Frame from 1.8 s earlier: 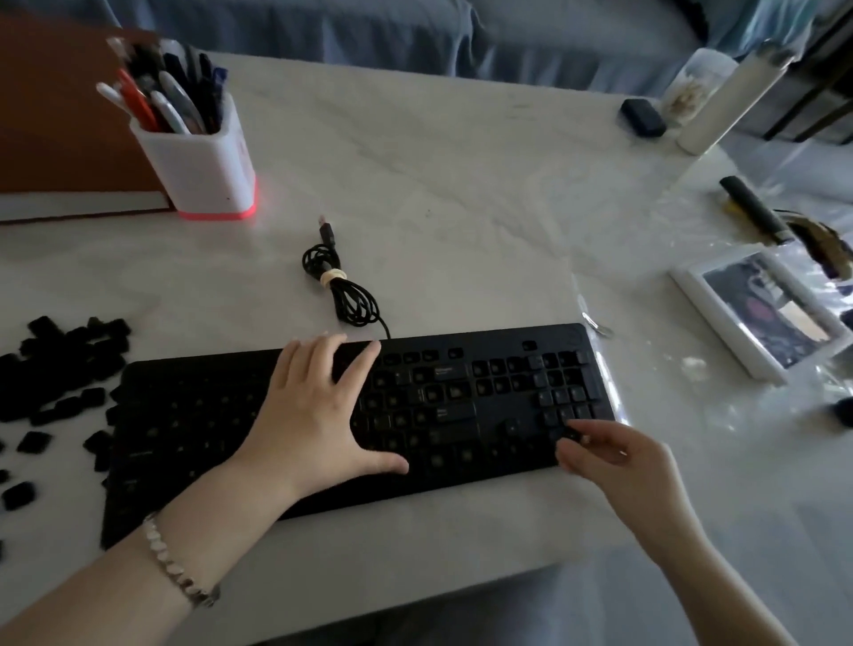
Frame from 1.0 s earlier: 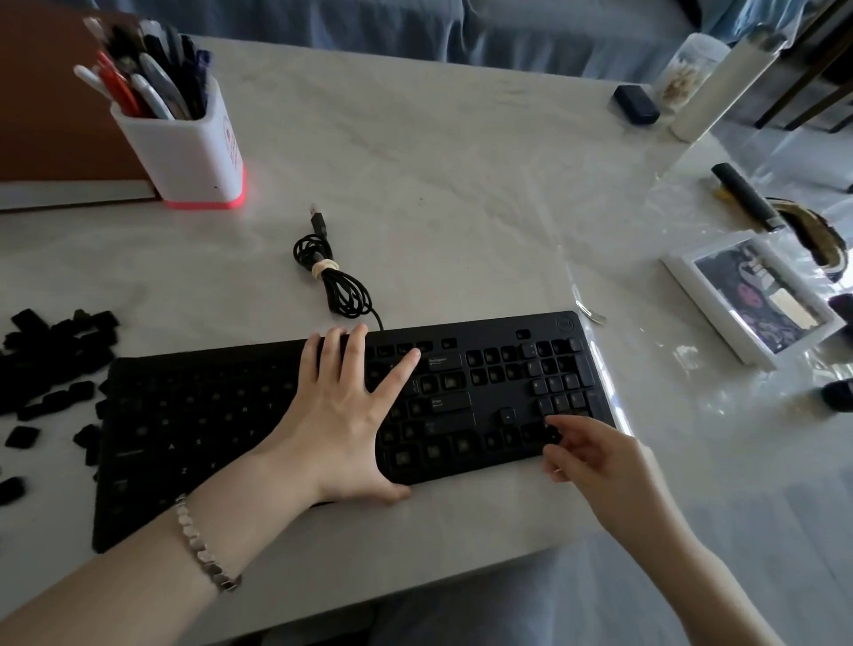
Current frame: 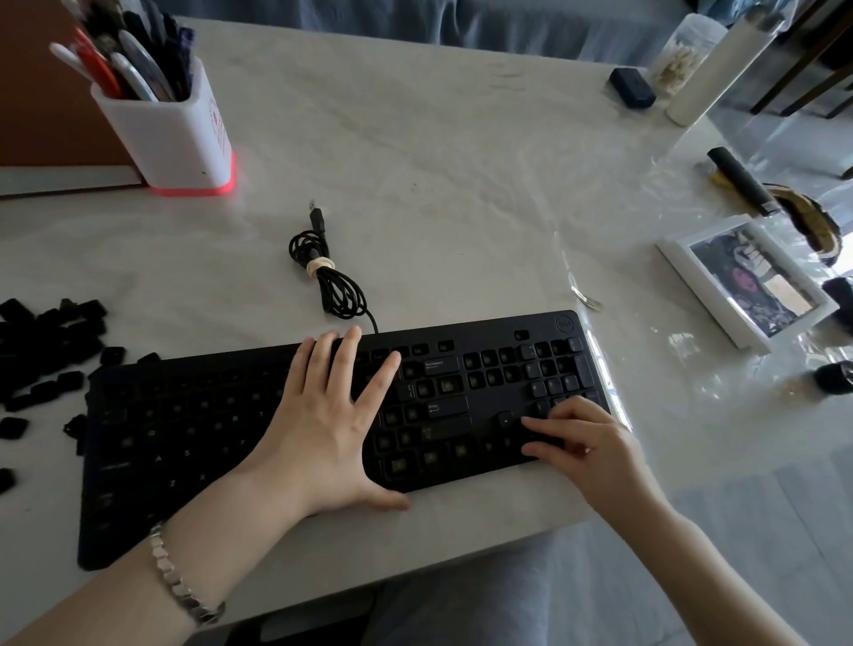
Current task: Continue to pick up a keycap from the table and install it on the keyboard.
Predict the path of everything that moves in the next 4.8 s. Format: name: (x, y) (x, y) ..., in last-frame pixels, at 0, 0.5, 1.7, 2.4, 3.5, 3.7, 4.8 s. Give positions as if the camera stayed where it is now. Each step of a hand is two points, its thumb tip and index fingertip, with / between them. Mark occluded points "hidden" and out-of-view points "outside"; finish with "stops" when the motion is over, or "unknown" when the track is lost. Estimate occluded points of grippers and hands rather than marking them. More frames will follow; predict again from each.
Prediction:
black keycap: (75, 426) (75, 426) (75, 426) (75, 426) (58, 429) (72, 420) (167, 361)
black keycap: (5, 480) (5, 480) (5, 480) (5, 480) (5, 480) outside (58, 376)
black keycap: hidden hidden hidden hidden outside outside (36, 407)
left hand: (418, 495)/(388, 338) (418, 496)/(390, 338) (418, 497)/(389, 341) (419, 498)/(391, 338) (14, 487)/outside (11, 469)/(10, 434) (67, 368)/(89, 376)
right hand: (524, 449)/(519, 409) (527, 448)/(514, 423) (531, 447)/(521, 429) (537, 439)/(525, 423) (7, 441)/(15, 395) (53, 430)/(58, 405) (148, 389)/(126, 345)

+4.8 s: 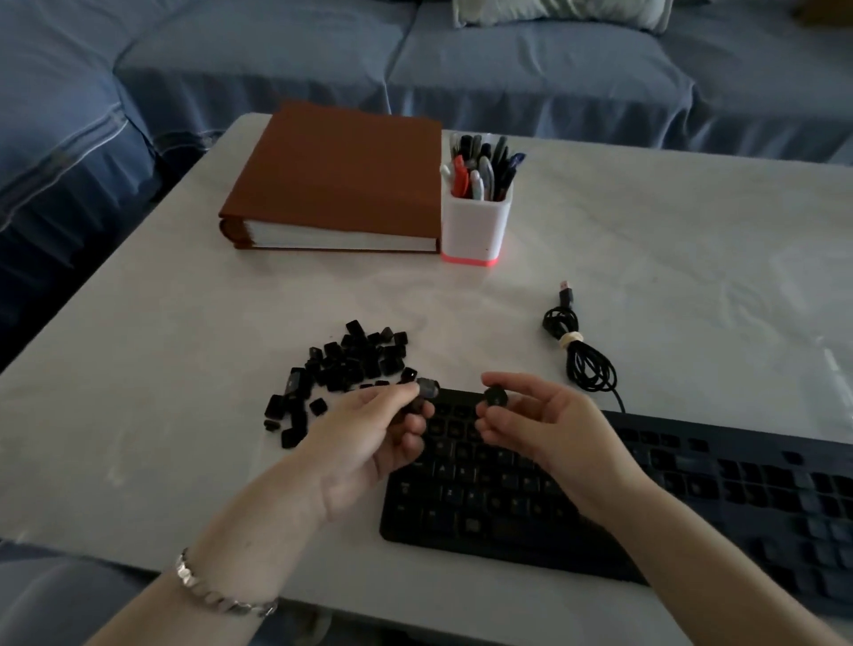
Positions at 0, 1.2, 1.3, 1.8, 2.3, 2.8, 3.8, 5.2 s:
black keycap: (496, 397) (543, 466) (540, 465) (554, 488) (493, 454) (486, 455) (661, 503) (612, 523)
left hand: (424, 384)/(442, 394) (536, 456)/(533, 464) (531, 457)/(528, 464) (460, 439)/(468, 426) (417, 440)/(408, 415) (417, 443)/(405, 413) (456, 439)/(444, 390) (426, 433)/(399, 381)
right hand: (481, 415)/(475, 378) (515, 487)/(528, 451) (517, 487)/(523, 443) (532, 501)/(545, 483) (485, 461)/(483, 438) (476, 458)/(474, 435) (647, 515)/(637, 484) (604, 539)/(600, 522)

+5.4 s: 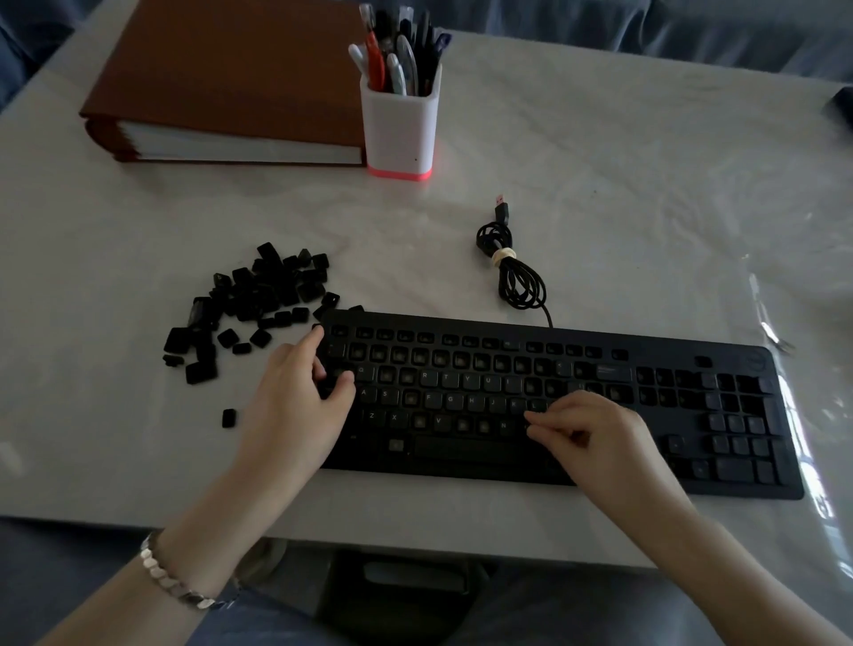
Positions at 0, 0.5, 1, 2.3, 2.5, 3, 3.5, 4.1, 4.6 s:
black keycap: hidden hidden (406, 351) (477, 358) (472, 353) (468, 345) (513, 354) (727, 372) (659, 371)
left hand: (346, 359)/(314, 306) (326, 343)/(321, 301) (404, 334)/(429, 347) (455, 371)/(465, 348) (463, 368)/(471, 341) (459, 372)/(464, 333) (491, 380)/(506, 342) (508, 369)/(530, 348) (501, 377)/(505, 370)
right hand: (527, 431)/(517, 421) (519, 424)/(526, 421) (496, 345)/(496, 321) (469, 386)/(448, 352) (446, 383)/(448, 359) (461, 374)/(432, 330) (511, 391)/(477, 356) (683, 381)/(699, 355) (629, 379)/(642, 362)

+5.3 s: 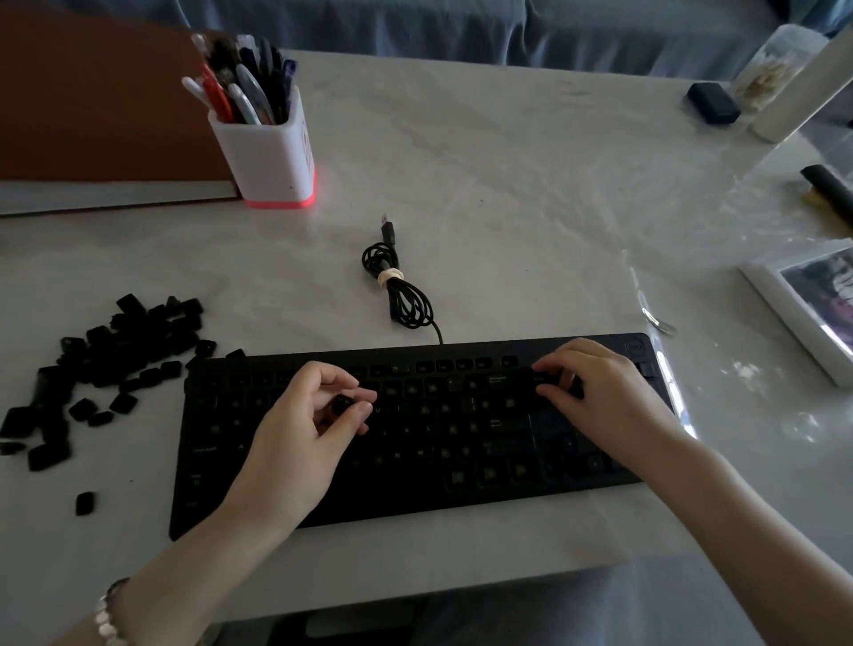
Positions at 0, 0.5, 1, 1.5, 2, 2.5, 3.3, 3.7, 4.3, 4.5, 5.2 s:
black keycap: (341, 405) (335, 405) (335, 408) (335, 408) (358, 398) (350, 396) (366, 410) (371, 398) (413, 389) (415, 387) (379, 387)
left hand: (367, 404)/(363, 391) (363, 402)/(361, 388) (361, 406)/(363, 393) (362, 410)/(361, 392) (382, 413)/(385, 379) (370, 418)/(360, 383) (219, 417)/(202, 378) (260, 388)/(189, 341) (304, 377)/(219, 322) (324, 376)/(238, 315) (353, 375)/(282, 315)
right hand: (537, 385)/(528, 367) (535, 388)/(527, 372) (535, 388)/(527, 372) (527, 379)/(522, 370) (525, 377)/(519, 369) (362, 394)/(345, 380) (357, 427)/(346, 399) (366, 408)/(353, 386) (401, 399)/(395, 377) (401, 400)/(397, 377) (367, 393)/(365, 372)

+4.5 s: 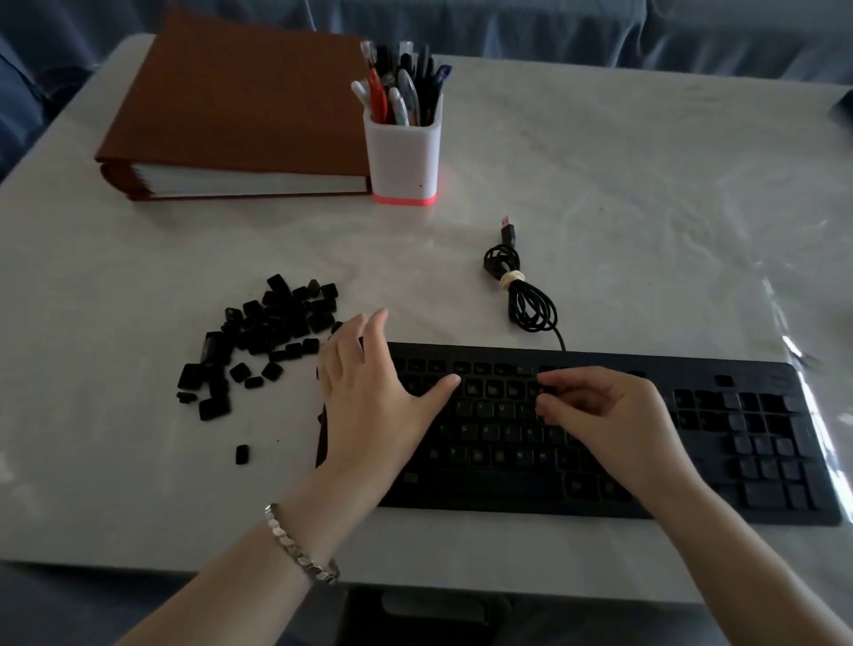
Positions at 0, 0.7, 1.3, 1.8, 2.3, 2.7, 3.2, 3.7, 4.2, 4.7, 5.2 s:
black keycap: (548, 390) (504, 386) (491, 383) (491, 381) hidden hidden hidden hidden hidden hidden hidden
small black keycap: (243, 454) (243, 454) (243, 454) (243, 454) (248, 445) (252, 439) hidden hidden hidden hidden hidden
black keycap: hidden (322, 372) (322, 372) (322, 372) (322, 372) (362, 375) (424, 381) (504, 389) (486, 393) (519, 429) (764, 410)
left hand: (454, 369)/(379, 303) (480, 371)/(415, 306) (476, 371)/(417, 314) (474, 370)/(421, 316) (301, 433)/(290, 403) (263, 441)/(259, 437) (270, 382)/(285, 377) (401, 381)/(435, 384) (483, 404)/(486, 401) (469, 406)/(497, 409) (551, 398)/(567, 393)
right hand: (531, 401)/(531, 378) (491, 390)/(491, 369) (486, 385)/(483, 371) (489, 378)/(481, 372) (459, 390)/(446, 384) (312, 372)/(301, 357) (310, 373)/(297, 360) (487, 410)/(495, 370) (475, 427)/(477, 384) (502, 445)/(504, 415) (736, 422)/(753, 399)

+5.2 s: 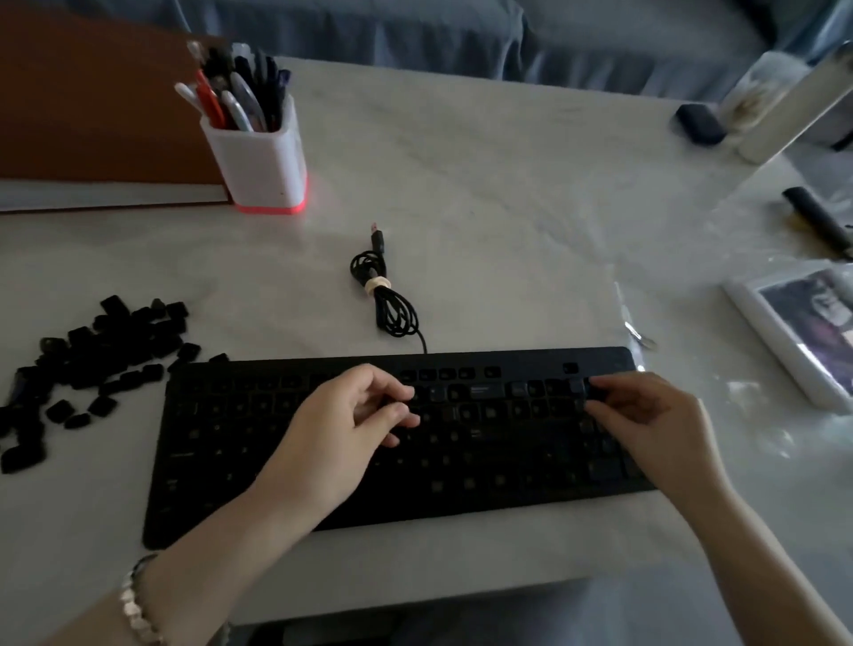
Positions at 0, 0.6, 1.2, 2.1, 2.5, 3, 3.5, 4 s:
small black keycap: hidden hidden hidden (406, 386) (369, 376) (350, 383) (326, 404) (294, 424)
left hand: (401, 403)/(413, 398) (406, 403)/(414, 377) (394, 419)/(397, 387) (434, 404)/(421, 367) (394, 389)/(392, 361) (364, 382)/(371, 354) (348, 401)/(357, 373) (334, 421)/(334, 390)
right hand: (580, 406)/(583, 384) (585, 400)/(585, 378) (585, 386)/(576, 368) (415, 395)/(401, 397) (371, 387)/(379, 371) (379, 394)/(352, 394) (356, 405)/(320, 412) (304, 435)/(302, 418)

